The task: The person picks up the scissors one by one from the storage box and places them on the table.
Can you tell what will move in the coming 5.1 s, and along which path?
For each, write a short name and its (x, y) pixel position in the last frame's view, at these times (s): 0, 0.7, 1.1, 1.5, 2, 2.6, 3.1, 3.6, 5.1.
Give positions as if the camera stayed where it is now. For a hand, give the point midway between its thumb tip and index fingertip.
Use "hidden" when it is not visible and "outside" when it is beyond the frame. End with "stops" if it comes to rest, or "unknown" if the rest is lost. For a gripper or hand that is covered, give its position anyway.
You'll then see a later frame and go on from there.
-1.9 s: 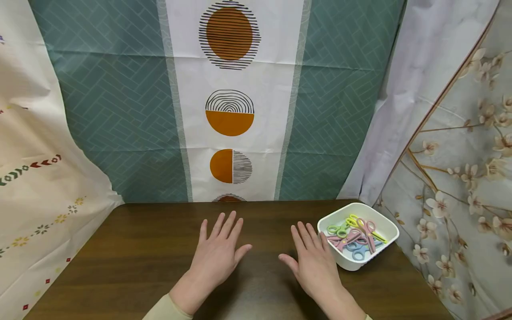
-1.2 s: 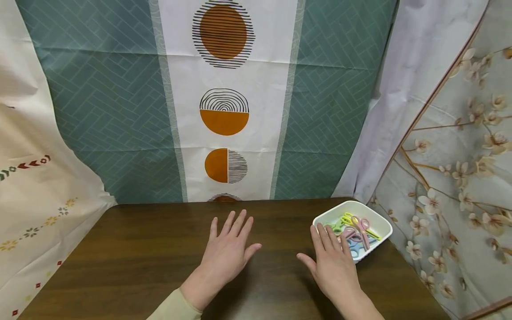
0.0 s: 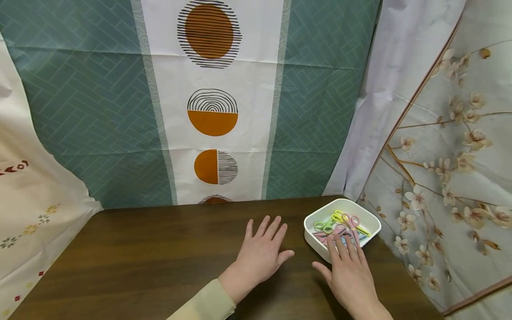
white plastic storage box: (342, 228) (342, 228) (343, 229) (342, 229) (336, 229) (321, 229) (307, 228) (297, 226) (261, 226)
left hand: (287, 239) (306, 245) (308, 246) (308, 247) (304, 249) unknown
right hand: (319, 252) (320, 256) (320, 257) (319, 257) (313, 258) (303, 259) (292, 259) (284, 258) (262, 260)

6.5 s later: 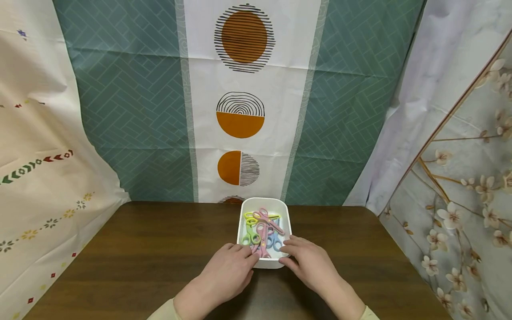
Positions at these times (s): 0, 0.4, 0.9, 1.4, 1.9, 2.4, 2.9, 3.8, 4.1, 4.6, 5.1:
pink scissors: (259, 246) (259, 246) (259, 246) (259, 246) hidden hidden hidden hidden hidden (282, 236) (281, 235)
left hand: (252, 266) (249, 268) (249, 266) (253, 254) (264, 256) (261, 258) (260, 255) stops

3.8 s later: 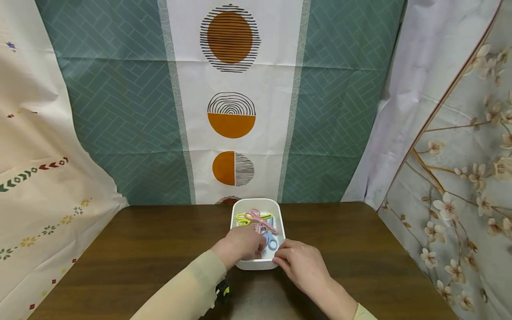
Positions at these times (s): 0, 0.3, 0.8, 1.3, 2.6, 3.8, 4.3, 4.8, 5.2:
pink scissors: hidden hidden (258, 232) (258, 230) hidden (250, 221) (237, 217) (218, 221) (212, 224)
pink scissors: (261, 230) (261, 230) hidden hidden (265, 244) (258, 243) stops
left hand: (256, 256) (254, 255) (253, 255) (252, 254) (251, 251) (247, 229) (231, 227) (213, 230) (206, 232)

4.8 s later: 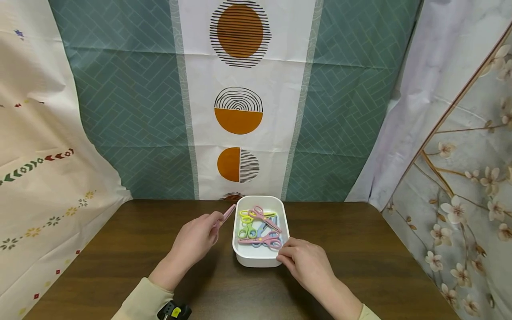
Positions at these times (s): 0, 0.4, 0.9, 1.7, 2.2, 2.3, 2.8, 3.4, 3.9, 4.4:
pink scissors: (223, 218) (217, 221) (211, 227) (200, 230) (196, 230) (195, 230) stops
left hand: (217, 226) (211, 228) (204, 234) (194, 233) (190, 234) (189, 234) (188, 235) (195, 248) (197, 255) (197, 257)

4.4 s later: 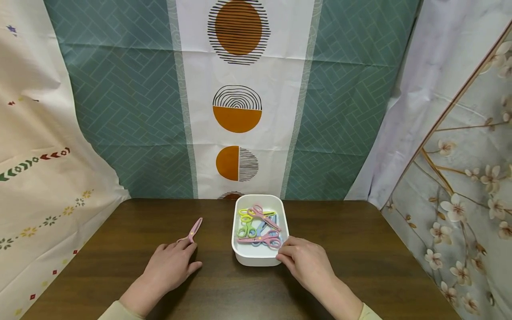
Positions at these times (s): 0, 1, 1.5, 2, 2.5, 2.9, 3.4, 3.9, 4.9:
pink scissors: (192, 233) (181, 231) (171, 229) (160, 227) (151, 225) (144, 223) (134, 219) (129, 217) (127, 216)
left hand: (196, 256) (188, 252) (179, 248) (169, 244) (160, 239) (152, 236) (143, 233) (137, 230) (135, 230)

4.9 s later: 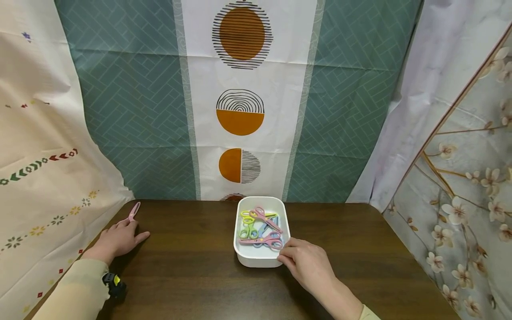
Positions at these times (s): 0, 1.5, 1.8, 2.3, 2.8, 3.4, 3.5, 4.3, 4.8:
left hand: (139, 230) (167, 221) (179, 221) (199, 220) (216, 223) (235, 229) (238, 230) (258, 237) (259, 238)

